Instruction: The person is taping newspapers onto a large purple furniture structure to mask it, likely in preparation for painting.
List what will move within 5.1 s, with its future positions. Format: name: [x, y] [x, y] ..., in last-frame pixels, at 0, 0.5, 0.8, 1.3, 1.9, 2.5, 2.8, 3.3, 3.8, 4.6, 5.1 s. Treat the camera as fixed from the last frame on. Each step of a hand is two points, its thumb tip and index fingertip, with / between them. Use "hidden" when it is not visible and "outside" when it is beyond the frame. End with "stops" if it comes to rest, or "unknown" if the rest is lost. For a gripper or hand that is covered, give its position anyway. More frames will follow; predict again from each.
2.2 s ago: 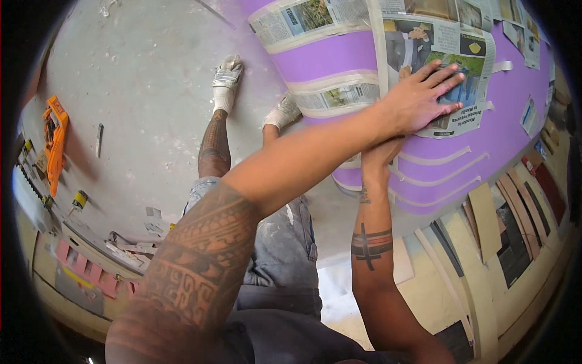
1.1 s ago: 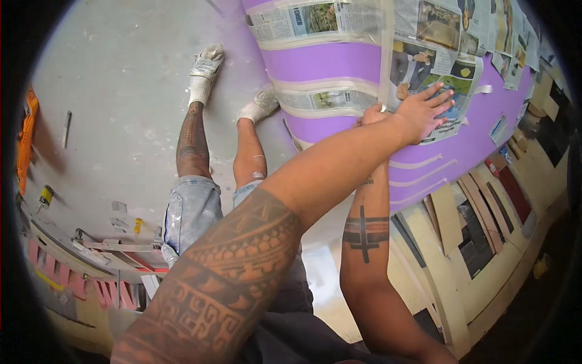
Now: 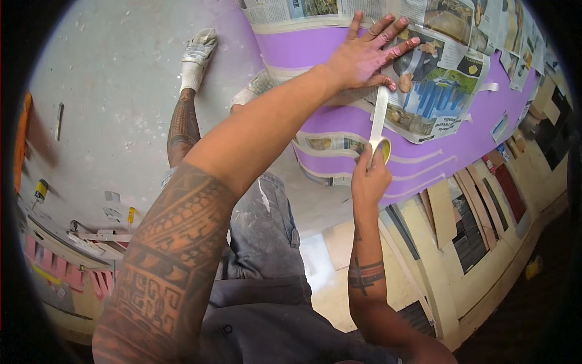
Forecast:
left hand: [398, 92]/[418, 45] [388, 100]/[409, 64] [401, 114]/[435, 78] unknown
right hand: [368, 147]/[364, 152] [377, 143]/[366, 161] [370, 143]/[362, 159] [371, 142]/[363, 157] [377, 138]/[364, 153] [376, 139]/[366, 155] [376, 138]/[364, 154] [376, 136]/[362, 151] [374, 138]/[359, 152] stops

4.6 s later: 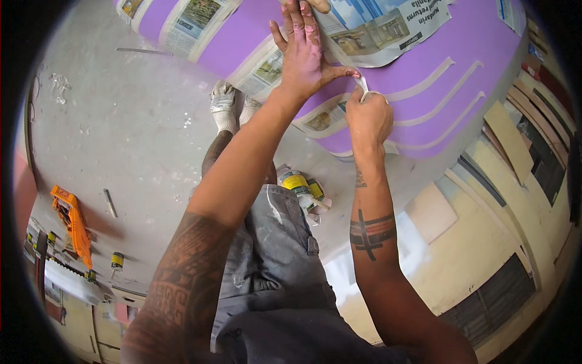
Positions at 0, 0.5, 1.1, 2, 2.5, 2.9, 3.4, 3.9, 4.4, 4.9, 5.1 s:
masking tape roll: [373, 97] [375, 98] [384, 131] [368, 145] [490, 1] hidden hidden hidden hidden [518, 115] [490, 138]
newspaper sheet with student condo headline: hidden hidden hidden hidden hidden hidden hidden hidden hidden [534, 68] [514, 81]
left hand: [359, 82]/[305, 6] [356, 74]/[307, 7] [365, 87]/[307, 9] [314, 133]/[312, 121] [129, 126]/[137, 128] [134, 126]/[144, 129] [170, 169]/[177, 172] [168, 155]/[173, 158] [453, 84]/outside [451, 111]/[453, 73] [480, 69]/[465, 66]
right hand: [358, 88]/[362, 104] [359, 89]/[363, 104] [373, 142]/[376, 145] [354, 143]/[358, 155] outside unknown

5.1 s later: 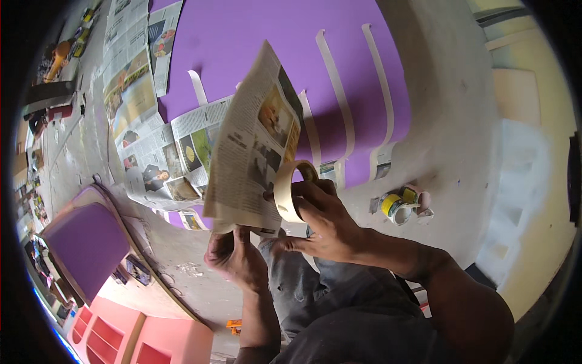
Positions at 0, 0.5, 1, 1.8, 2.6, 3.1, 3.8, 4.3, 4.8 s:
masking tape roll: [295, 190] [358, 181] [441, 141] [432, 94] [425, 101] [423, 95] [438, 111] [363, 199] [336, 231]
newspaper sheet with student condo headline: [255, 146] [281, 183] [302, 160] [323, 126] [318, 118] [332, 120] [337, 130] [344, 128] [344, 128]
left hand: [235, 221]/[237, 221] [230, 201]/[223, 199] [189, 141]/[192, 128] [284, 161]/[276, 131] [278, 170]/[272, 124] [281, 171]/[276, 142] [279, 170]/[273, 139] [350, 214]/[339, 204] [331, 238]/[327, 237]
right hand: [276, 247]/[281, 202] [337, 193]/[341, 184] [429, 137]/[424, 135] [412, 92]/[417, 90] [410, 104]/[416, 99] [409, 100]/[413, 93] [421, 111]/[429, 103] [362, 213]/[358, 205] [341, 245]/[335, 239]

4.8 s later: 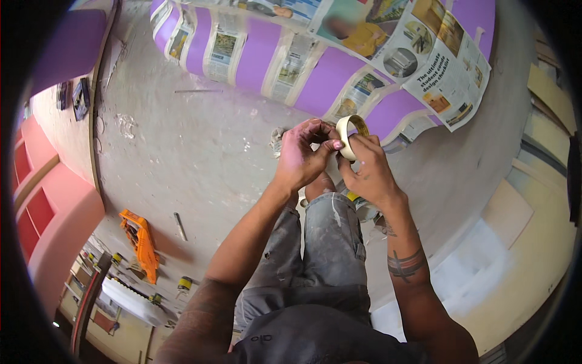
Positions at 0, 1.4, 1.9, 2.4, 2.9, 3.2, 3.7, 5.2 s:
masking tape roll: [352, 136] [462, 152] [458, 140] [454, 134] [454, 133] stops
left hand: [339, 142]/[336, 137] [291, 29]/[290, 30] [288, 25]/[288, 28] [282, 25]/[277, 25] [278, 29]/[254, 32] [279, 27]/[273, 27] [281, 22]/[275, 27] [432, 118]/[413, 96]
right hand: [344, 159]/[344, 146] [454, 156]/[456, 158] [451, 141]/[453, 141] [448, 130]/[452, 139] [448, 128]/[451, 135] [449, 124]/[455, 121] [446, 123]/[449, 118] [445, 124]/[445, 122]

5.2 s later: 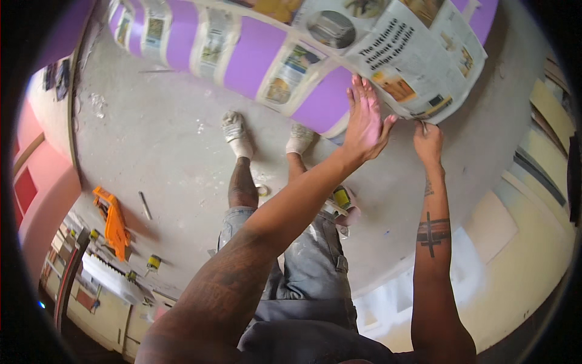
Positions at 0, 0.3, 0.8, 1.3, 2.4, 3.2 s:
masking tape roll: [425, 128] [423, 130] [420, 128] hidden [287, 153] [265, 141]
left hand: [393, 110]/[367, 80] [400, 131]/[384, 127] [407, 117]/[394, 116] [408, 119]/[398, 121] [284, 150]/[287, 140] [233, 145]/[233, 141]
right hand: [417, 120]/[419, 118] [417, 124]/[416, 121] [415, 122]/[419, 120] [452, 151]/[453, 153] [279, 159]/[260, 118] [247, 158]/[258, 158]

